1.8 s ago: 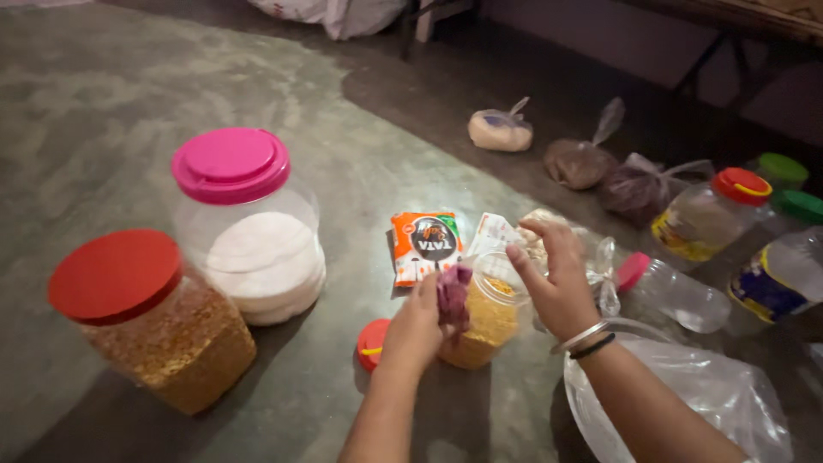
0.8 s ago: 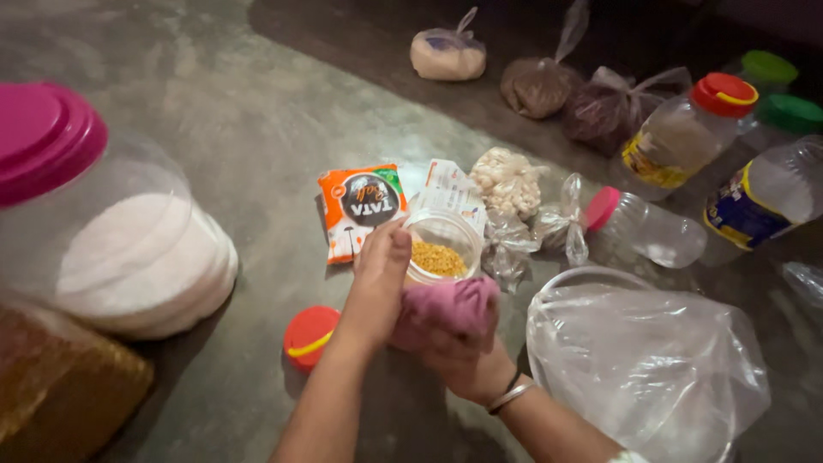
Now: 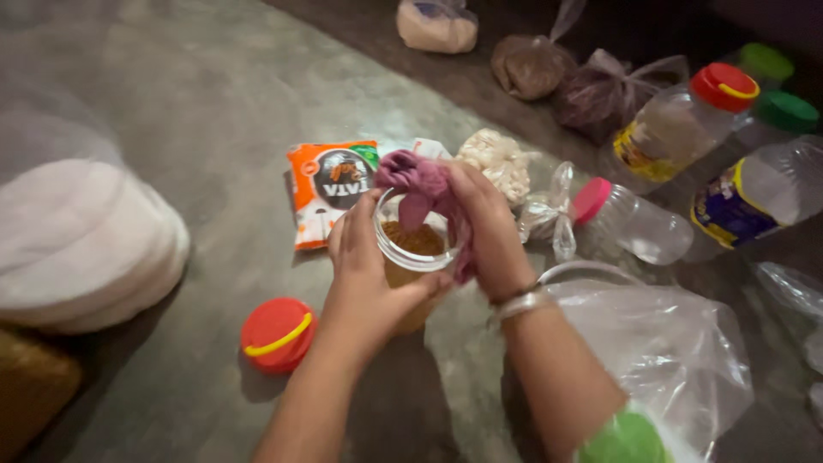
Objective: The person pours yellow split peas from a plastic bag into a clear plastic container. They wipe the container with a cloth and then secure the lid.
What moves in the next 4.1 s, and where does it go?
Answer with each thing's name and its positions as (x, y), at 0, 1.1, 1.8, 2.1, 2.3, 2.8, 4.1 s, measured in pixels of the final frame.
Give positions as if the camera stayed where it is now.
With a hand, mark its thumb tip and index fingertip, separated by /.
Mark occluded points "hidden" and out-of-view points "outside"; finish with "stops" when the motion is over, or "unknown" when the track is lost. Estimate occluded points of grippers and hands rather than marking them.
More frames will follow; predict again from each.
small clear jar of yellow split peas: (411, 264) (412, 268) (415, 262) (405, 263) (412, 261) (396, 279) (405, 268)
red lid with yellow handle: (278, 334) (278, 334) (278, 334) (278, 334) (278, 334) (278, 334) (294, 319)
purple cloth: (424, 190) (505, 289) (412, 220) (471, 276) (430, 201) (368, 221) (492, 223)
left hand: (443, 282)/(372, 191) (443, 282)/(369, 202) (448, 272)/(372, 200) (442, 281)/(366, 210) (443, 284)/(377, 210) (420, 273)/(381, 206) (319, 328)/(288, 283)
right hand: (459, 171)/(425, 166) (556, 268)/(517, 259) (416, 223)/(420, 188) (418, 253)/(444, 258) (408, 172)/(434, 159) (375, 251)/(389, 218) (464, 277)/(455, 240)

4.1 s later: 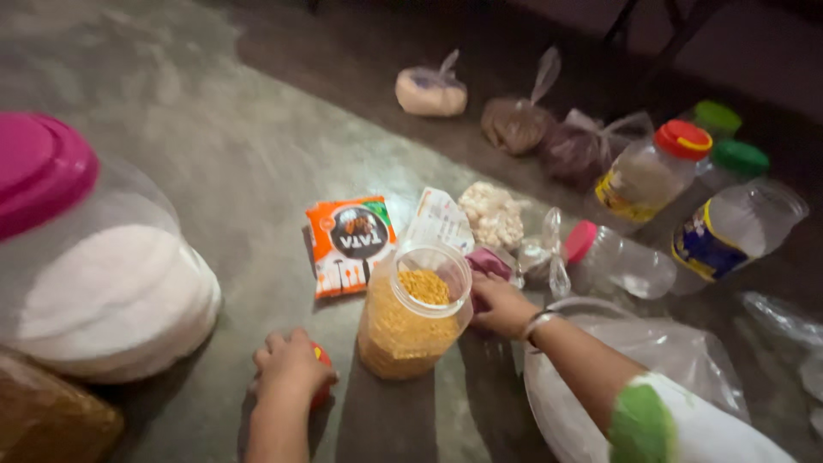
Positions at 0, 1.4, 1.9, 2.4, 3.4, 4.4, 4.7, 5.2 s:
small clear jar of yellow split peas: (411, 315) (425, 304) (434, 300) (430, 306) (424, 305) (417, 306) (409, 322) (332, 343)
red lid with yellow handle: (312, 369) (411, 274) (409, 274) (407, 278) (410, 276) (410, 265) (407, 281) (325, 297)
purple cloth: (489, 268) (460, 315) stops
left hand: (335, 378)/(303, 335) (437, 346)/(377, 260) (440, 344)/(380, 253) (436, 343)/(379, 253) (439, 342)/(377, 257) (442, 334)/(371, 256) (425, 347)/(374, 258) (150, 261)/(53, 145)
right hand: (468, 320)/(457, 286) (416, 315)/(436, 254) (472, 302)/(383, 268) (448, 304)/(447, 220) (408, 302)/(422, 240) (410, 301)/(390, 244) (384, 304)/(402, 235) (297, 331)/(328, 246)

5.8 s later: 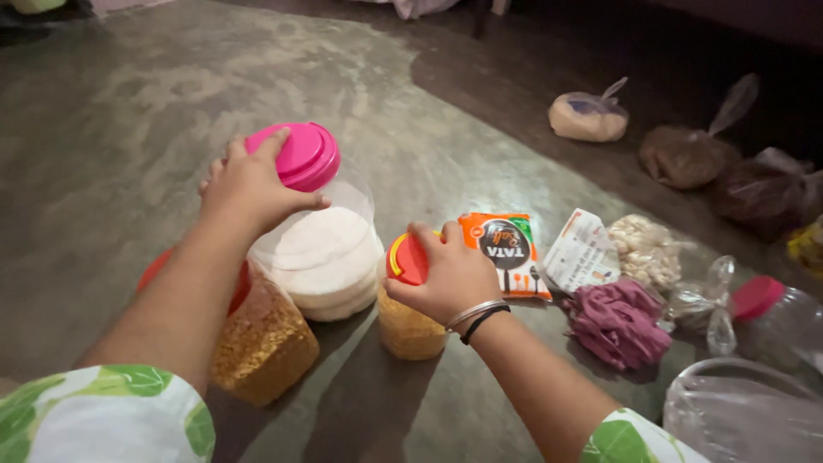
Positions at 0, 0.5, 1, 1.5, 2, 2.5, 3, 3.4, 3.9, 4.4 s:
small clear jar of yellow split peas: (413, 313) (411, 312) (414, 306) (416, 304) (420, 311) (418, 306) (414, 301) (389, 264) (347, 211) (351, 201)
red lid with yellow handle: (414, 257) (410, 257) (415, 256) (419, 251) (422, 254) (420, 251) (414, 245) (384, 206) (332, 143) (345, 150)
large pink-lidded jar of white granules: (312, 229) (290, 213) (252, 201) (243, 189) stops
large red-lidded jar of lentils: (247, 332) (247, 332) (247, 332) (247, 332) (261, 325) (306, 298) (307, 300) (312, 302) (332, 282) (315, 284)
left hand: (327, 212)/(281, 131) (300, 197)/(253, 124) (239, 180)/(186, 125) (275, 204)/(187, 138) (282, 311)/(218, 226) (327, 289)/(299, 207) (328, 293)/(293, 214) (326, 231)/(278, 208) (361, 251)/(317, 199) (363, 244)/(318, 193)
right hand: (386, 284)/(412, 227) (386, 280)/(413, 229) (389, 278)/(413, 225) (392, 276)/(417, 223) (393, 276)/(420, 226) (392, 276)/(420, 223) (387, 264)/(415, 215) (355, 231)/(384, 177) (304, 166)/(348, 97) (338, 198)/(373, 133)

